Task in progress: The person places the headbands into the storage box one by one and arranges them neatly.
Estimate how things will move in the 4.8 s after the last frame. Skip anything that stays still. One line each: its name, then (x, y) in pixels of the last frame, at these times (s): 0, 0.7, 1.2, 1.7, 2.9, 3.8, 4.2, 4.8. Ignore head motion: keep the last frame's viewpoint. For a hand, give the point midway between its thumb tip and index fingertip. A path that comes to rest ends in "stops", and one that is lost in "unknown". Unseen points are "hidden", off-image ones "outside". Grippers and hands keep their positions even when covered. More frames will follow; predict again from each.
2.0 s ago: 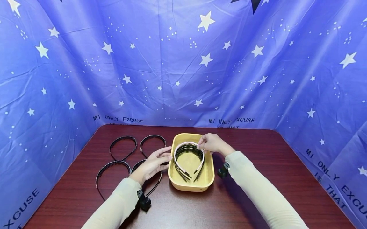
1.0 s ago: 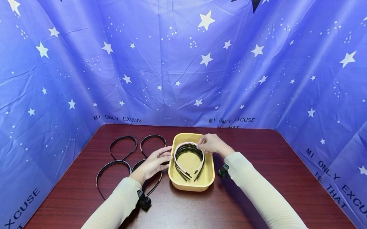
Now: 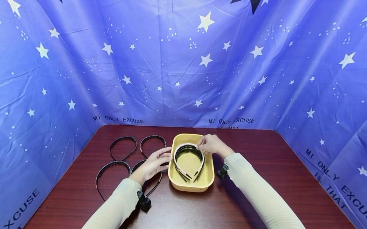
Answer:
right hand: (200, 149) (202, 148) (202, 147) (202, 147) (209, 146) (216, 150) (216, 155) (215, 156)

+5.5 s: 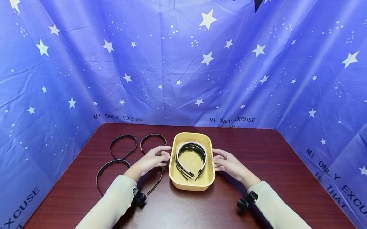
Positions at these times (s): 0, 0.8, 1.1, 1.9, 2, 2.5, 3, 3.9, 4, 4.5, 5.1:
black headband with pinkish beads: (161, 169) (161, 169) (161, 169) (161, 169) (161, 169) (151, 159) (152, 159) (152, 157) (152, 157) (154, 152) (159, 146)
left hand: (172, 153) (162, 157) (157, 157) (146, 157) (146, 159) (146, 161) (145, 161) (145, 158) (145, 157) (145, 154) (150, 147)

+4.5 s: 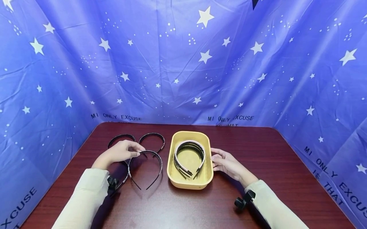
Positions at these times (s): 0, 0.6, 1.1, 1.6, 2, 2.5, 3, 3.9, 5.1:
black headband with pinkish beads: (147, 151) (153, 144) (159, 138) (167, 137) (174, 135) (184, 136) (189, 137) stops
left hand: (143, 153) (148, 146) (153, 142) (160, 141) (168, 139) (178, 138) (184, 139) stops

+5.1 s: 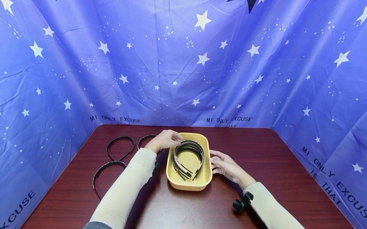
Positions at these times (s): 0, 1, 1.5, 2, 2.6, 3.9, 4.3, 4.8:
left hand: (184, 142) (171, 139) (161, 140) (148, 143) (132, 146) (110, 166) stops

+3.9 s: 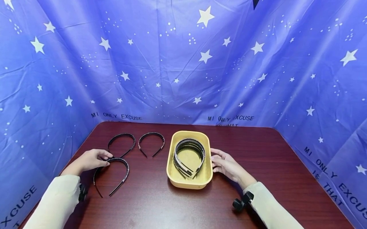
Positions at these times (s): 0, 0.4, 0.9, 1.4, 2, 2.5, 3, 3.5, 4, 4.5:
black headband with bluish beads: (115, 159) (114, 160) (114, 159) (116, 158) (124, 152) (131, 149) (137, 145) (145, 144) (153, 142) (163, 140)
left hand: (111, 163) (110, 164) (110, 162) (111, 161) (118, 155) (126, 151) (131, 149) (139, 147) (148, 145) (158, 143)

